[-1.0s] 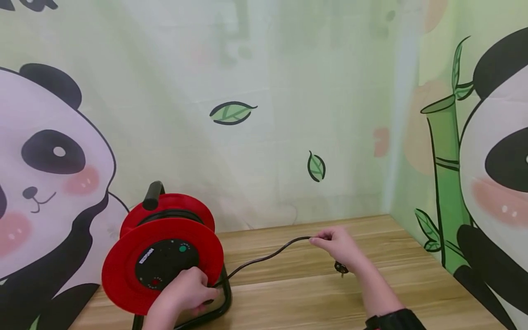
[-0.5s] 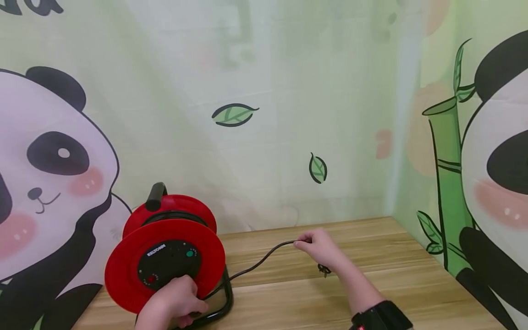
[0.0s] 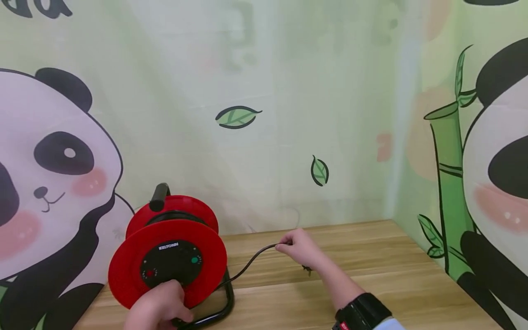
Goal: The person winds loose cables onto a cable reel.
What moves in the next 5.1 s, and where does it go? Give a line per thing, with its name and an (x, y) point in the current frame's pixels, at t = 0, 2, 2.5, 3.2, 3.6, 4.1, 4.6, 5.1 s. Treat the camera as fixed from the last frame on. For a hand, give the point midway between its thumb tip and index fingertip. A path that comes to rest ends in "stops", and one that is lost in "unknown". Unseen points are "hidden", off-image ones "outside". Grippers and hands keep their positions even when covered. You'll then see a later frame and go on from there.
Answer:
black power cable with plug: (255, 257) (229, 270) (243, 291) (234, 294) (235, 294) (219, 300) (206, 304) (195, 309)
right hand: (273, 242) (228, 266) (227, 273) (221, 273) (226, 274) (236, 251) (260, 235) (287, 242)

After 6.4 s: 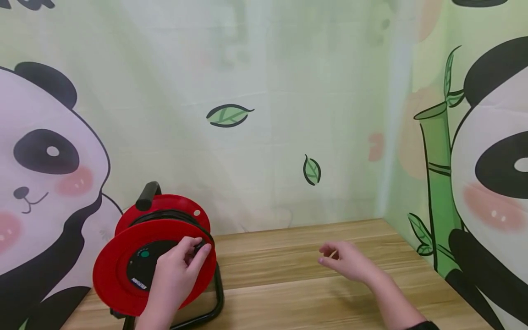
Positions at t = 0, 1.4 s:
left hand: (208, 238) (202, 289)

